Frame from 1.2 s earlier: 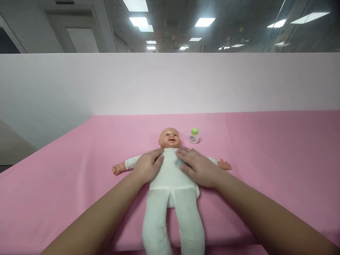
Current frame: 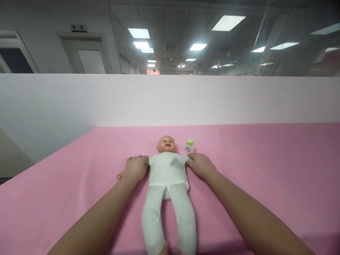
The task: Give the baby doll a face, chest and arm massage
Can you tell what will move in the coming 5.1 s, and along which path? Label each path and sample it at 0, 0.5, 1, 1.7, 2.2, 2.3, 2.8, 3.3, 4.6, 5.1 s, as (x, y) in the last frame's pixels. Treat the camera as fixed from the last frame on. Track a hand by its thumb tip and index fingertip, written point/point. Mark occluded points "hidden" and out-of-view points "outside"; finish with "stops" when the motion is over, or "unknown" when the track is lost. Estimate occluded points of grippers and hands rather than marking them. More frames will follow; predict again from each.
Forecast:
left hand: (145, 163)/(149, 162) (128, 163)/(123, 162) (131, 161)/(125, 156) (129, 157)/(128, 156) (128, 158)/(128, 156) (128, 158)/(128, 156) (128, 156)/(127, 157) (130, 158)/(129, 157) (129, 154)/(128, 159) (131, 160)/(130, 158)
right hand: (188, 161)/(190, 162) (203, 164)/(204, 160) (201, 161)/(206, 153) (202, 155)/(203, 154) (202, 153)/(202, 155) (202, 155)/(201, 155) (201, 154)/(201, 155) (202, 157)/(201, 154) (200, 153)/(201, 157) (201, 157)/(200, 154)

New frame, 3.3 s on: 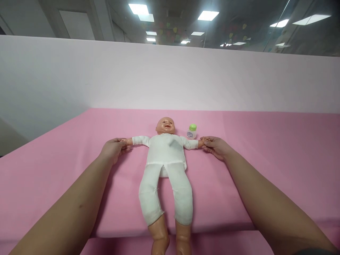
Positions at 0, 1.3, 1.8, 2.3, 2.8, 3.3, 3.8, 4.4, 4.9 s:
left hand: (128, 142)/(127, 140) (127, 138)/(126, 142) (129, 143)/(128, 141) (128, 140)/(127, 142) (133, 143)/(128, 142) (128, 139)/(127, 142) (133, 143)/(128, 142) (129, 137)/(128, 137) (138, 138)/(136, 138)
right hand: (204, 143)/(203, 140) (203, 139)/(202, 143) (204, 143)/(203, 140) (203, 139)/(203, 142) (203, 143)/(203, 141) (203, 140)/(203, 142) (203, 145)/(203, 142) (206, 134)/(204, 139) (197, 141)/(197, 139)

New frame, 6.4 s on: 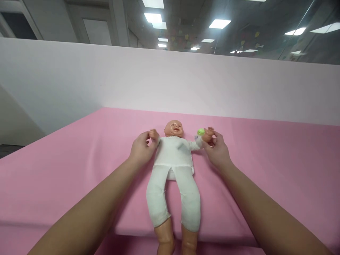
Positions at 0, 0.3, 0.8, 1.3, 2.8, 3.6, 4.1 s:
left hand: (157, 140)/(156, 136) (165, 151)/(168, 145) (148, 137)/(146, 137) unknown
right hand: (204, 143)/(210, 133) (192, 158)/(183, 152) (208, 141)/(214, 135) (207, 143)/(214, 136) (196, 149)/(198, 140) (211, 138)/(216, 136) (206, 142)/(214, 134)

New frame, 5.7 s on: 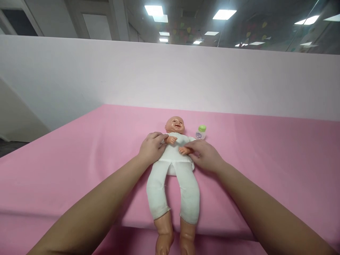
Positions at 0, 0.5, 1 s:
right hand: (190, 152)/(185, 148) (211, 137)/(219, 129) (210, 143)/(215, 140)

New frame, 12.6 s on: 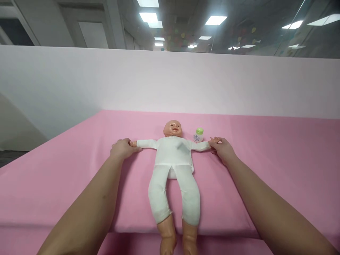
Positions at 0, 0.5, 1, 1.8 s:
right hand: (210, 143)/(215, 139) (200, 141)/(204, 132) (185, 153)/(179, 150) (208, 138)/(211, 136)

